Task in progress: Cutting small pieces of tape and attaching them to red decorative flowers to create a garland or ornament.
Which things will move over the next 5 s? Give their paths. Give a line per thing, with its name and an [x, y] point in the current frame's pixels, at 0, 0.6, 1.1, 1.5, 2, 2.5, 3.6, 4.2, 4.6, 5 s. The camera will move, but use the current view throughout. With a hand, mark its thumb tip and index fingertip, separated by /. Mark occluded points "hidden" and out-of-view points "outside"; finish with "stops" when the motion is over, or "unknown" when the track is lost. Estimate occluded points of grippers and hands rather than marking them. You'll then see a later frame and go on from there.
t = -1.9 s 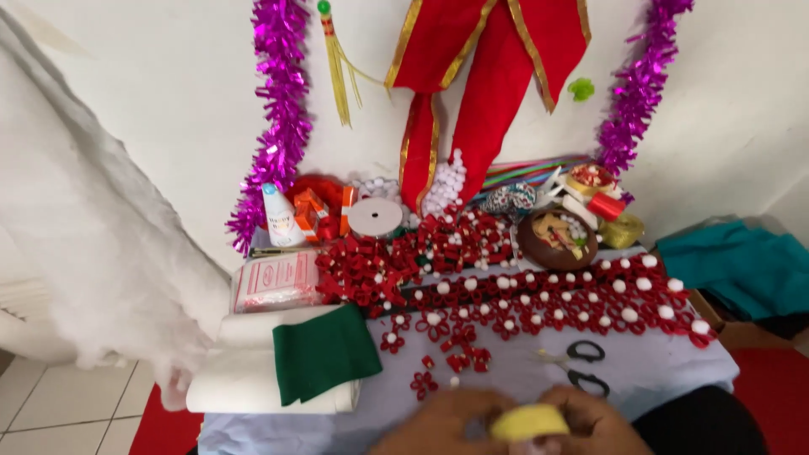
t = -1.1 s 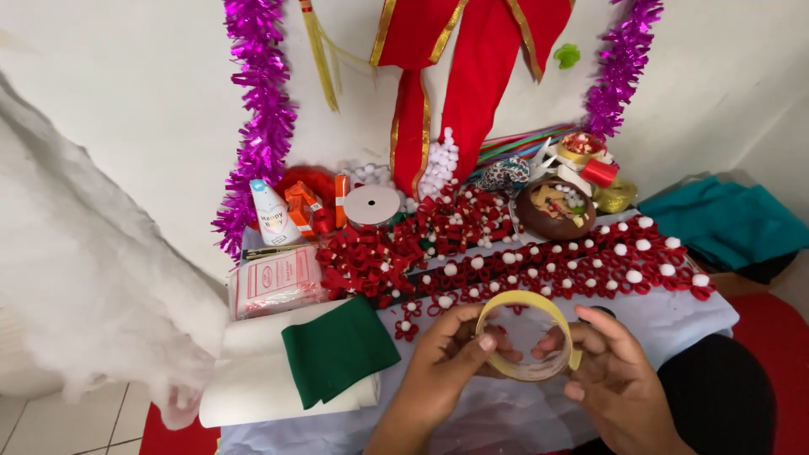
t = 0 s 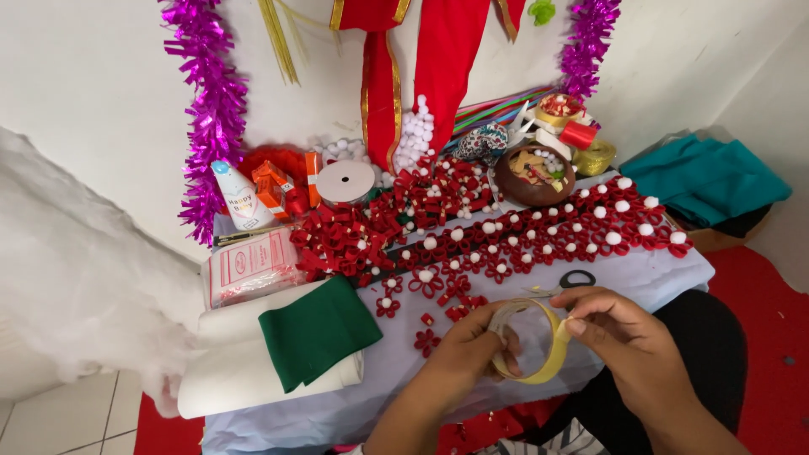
yellow tape roll: [528, 341] [550, 386] [552, 403] [549, 403] [516, 384] [514, 394] [545, 428] [543, 426] [516, 403] [480, 378]
black-handled scissors: [564, 287] [564, 287] [564, 287] [564, 287] [560, 293] [586, 321] [617, 399] [605, 390] [604, 355] [590, 370]
small yellow tape piece: hidden hidden hidden hidden hidden hidden hidden [549, 372] [556, 324] [543, 343]
left hand: [497, 341]/[524, 311] [535, 362]/[544, 313] [556, 395]/[571, 349] [546, 396]/[570, 342] [519, 369]/[525, 327] [521, 372]/[524, 314] [544, 392]/[567, 337] [538, 394]/[560, 336] [505, 381]/[523, 313] [518, 357]/[520, 315]
right hand: [577, 327]/[572, 323] [570, 336]/[566, 333] [577, 329]/[571, 334] [583, 324]/[560, 315] [595, 314]/[570, 280] [620, 350]/[583, 309] [630, 423]/[592, 394] [622, 415]/[592, 390] [606, 364]/[586, 350] [610, 376]/[575, 369]

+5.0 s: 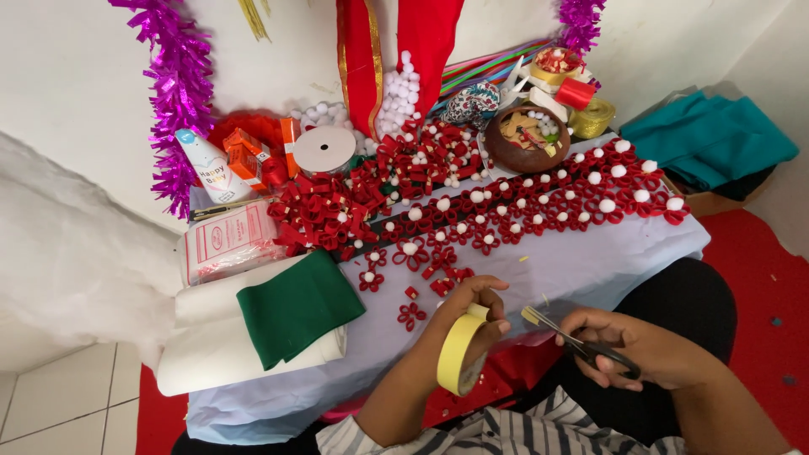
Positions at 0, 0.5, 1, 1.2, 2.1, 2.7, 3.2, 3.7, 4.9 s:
yellow tape roll: [463, 353] [461, 362] [477, 365] [474, 362] [478, 370] [481, 373] [501, 348] [503, 338] [507, 362]
black-handled scissors: [576, 344] [563, 354] [558, 321] [540, 329] [546, 308] [540, 304] [535, 301] [535, 298] [574, 265]
small yellow tape piece: [531, 315] [518, 336] [521, 330] [518, 332] [514, 333] [515, 335] hidden hidden [556, 282]
left hand: [503, 331]/[505, 288] [511, 336]/[511, 290] [508, 335]/[518, 295] [506, 335]/[513, 295] [505, 336]/[515, 313] [503, 347]/[520, 323] [487, 346]/[514, 315] [489, 336]/[510, 309] [506, 340]/[505, 282]
right hand: [598, 349]/[563, 340] [596, 356]/[548, 355] [543, 343]/[561, 296] [531, 346]/[540, 309] [531, 330]/[545, 280] [529, 328]/[539, 281] [525, 323]/[532, 276] [528, 318]/[533, 275] [574, 283]/[582, 247]

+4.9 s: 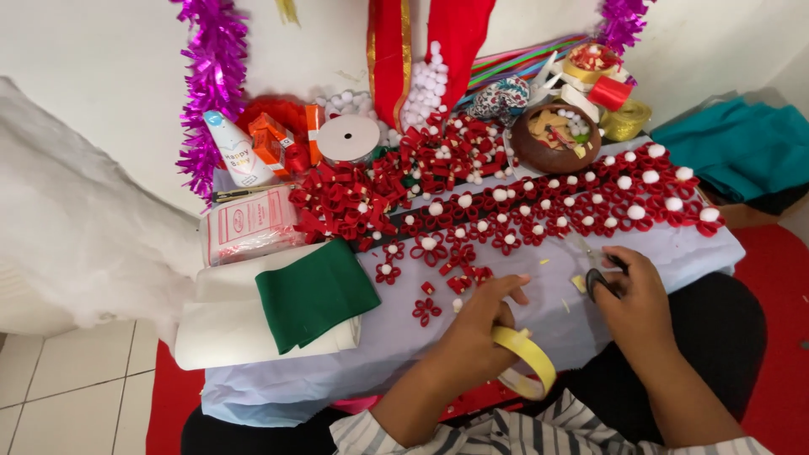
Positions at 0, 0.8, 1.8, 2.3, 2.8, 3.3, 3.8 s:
yellow tape roll: [522, 363] [513, 368] [493, 386] stops
black-handled scissors: [597, 268] [577, 337] [556, 374] stops
left hand: [522, 341]/[526, 282] [507, 345]/[522, 321] [508, 370]/[517, 361] [497, 371]/[514, 360] [486, 376]/[512, 362] stops
right hand: [596, 287]/[607, 250] [569, 360]/[562, 307] [577, 411]/[547, 366] stops

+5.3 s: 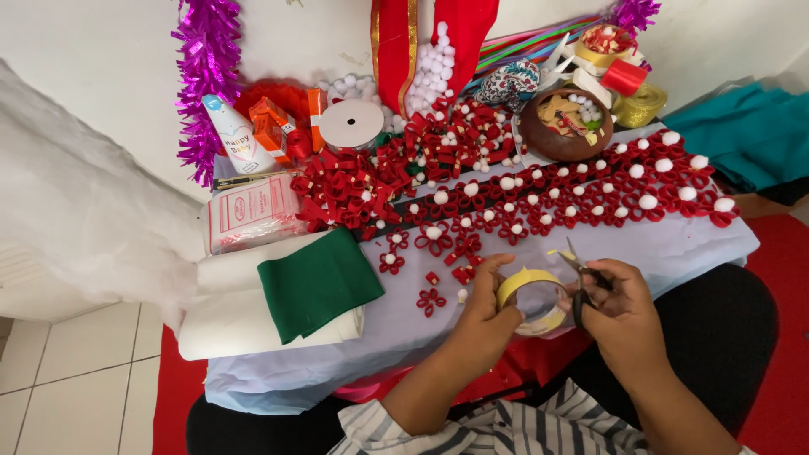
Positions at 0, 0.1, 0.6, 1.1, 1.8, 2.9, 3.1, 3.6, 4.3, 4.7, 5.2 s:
yellow tape roll: [532, 302] [535, 295] [535, 266] stops
black-handled scissors: [583, 277] [585, 273] [588, 241] [524, 292] [613, 267] [630, 274] [632, 265] [603, 239] stops
thin tape strip: [566, 254] [571, 244] [565, 215] [488, 281] [463, 290] [482, 297] [479, 295] [466, 284] [465, 282] [478, 290] [468, 279]
left hand: [512, 316]/[513, 257] [524, 318]/[513, 254] [469, 291]/[478, 268] [461, 291]/[465, 278] [452, 295]/[453, 292] [473, 296]/[466, 296] [471, 291]/[465, 294] [457, 287]/[453, 282] [456, 286]/[451, 279] [467, 298]/[451, 279] [464, 295]/[459, 283]
right hand: [572, 310]/[593, 267] [575, 300]/[595, 258] [581, 267]/[596, 233] [525, 322]/[526, 280] [598, 295]/[613, 257] [650, 294]/[625, 273] [656, 282]/[642, 262] [482, 305]/[485, 273] [481, 301]/[487, 278] [494, 296]/[494, 288] [477, 293]/[481, 282]

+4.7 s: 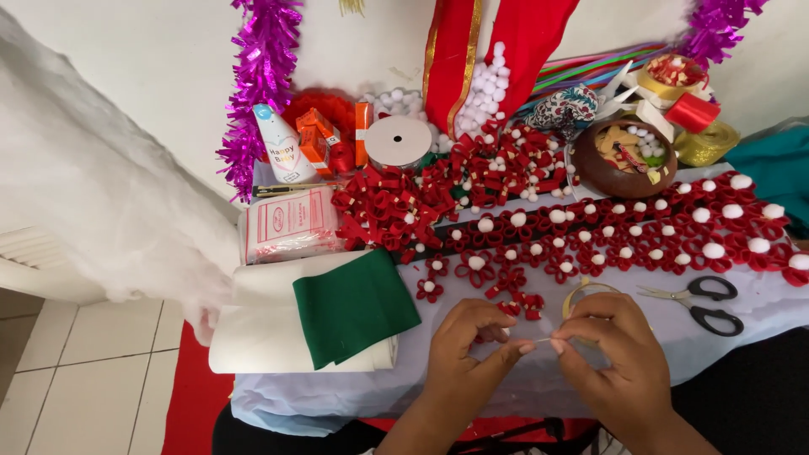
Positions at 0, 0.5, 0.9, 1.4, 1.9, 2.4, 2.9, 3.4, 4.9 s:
thin tape strip: [541, 341] [531, 329] [527, 328] [527, 329] [528, 326] [526, 330] [523, 331] [527, 330] [515, 322]
left hand: [530, 351]/[511, 326] [527, 347]/[520, 332] [523, 341]/[518, 327] [521, 337]/[516, 326] [521, 336]/[514, 325] [523, 338]/[515, 328] [522, 336]/[515, 327] [521, 338]/[515, 326] [514, 329]/[512, 320]
right hand: [557, 348]/[557, 338] [541, 345]/[547, 334] [537, 341]/[534, 325] [538, 343]/[533, 331] [537, 345]/[540, 329] [532, 342]/[532, 324] [529, 345]/[531, 325] [527, 343]/[531, 328] [593, 307]/[593, 292]

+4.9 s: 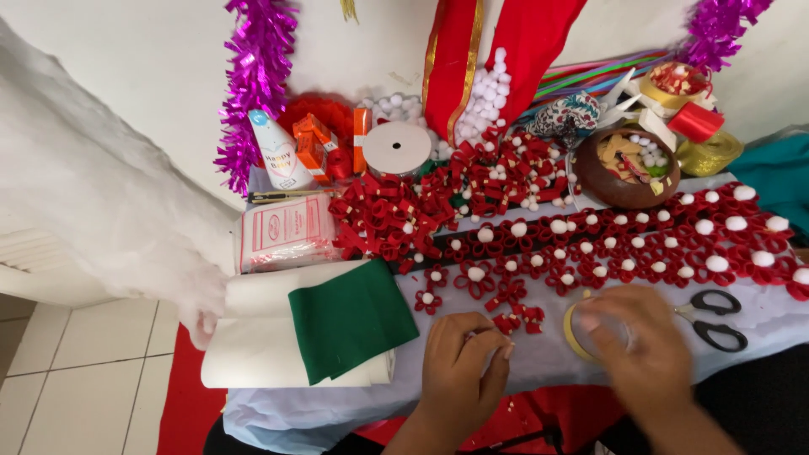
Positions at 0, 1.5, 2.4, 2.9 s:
thin tape strip: [509, 343] [552, 375] hidden hidden
white pom-pom: hidden [683, 209] [677, 454] [653, 433]
left hand: [508, 349]/[506, 340] [548, 379]/[550, 370] [665, 442]/[639, 426] [636, 418]/[654, 426]
right hand: [586, 326]/[587, 311] [696, 215]/[701, 197] outside/[692, 454] [664, 438]/[664, 429]

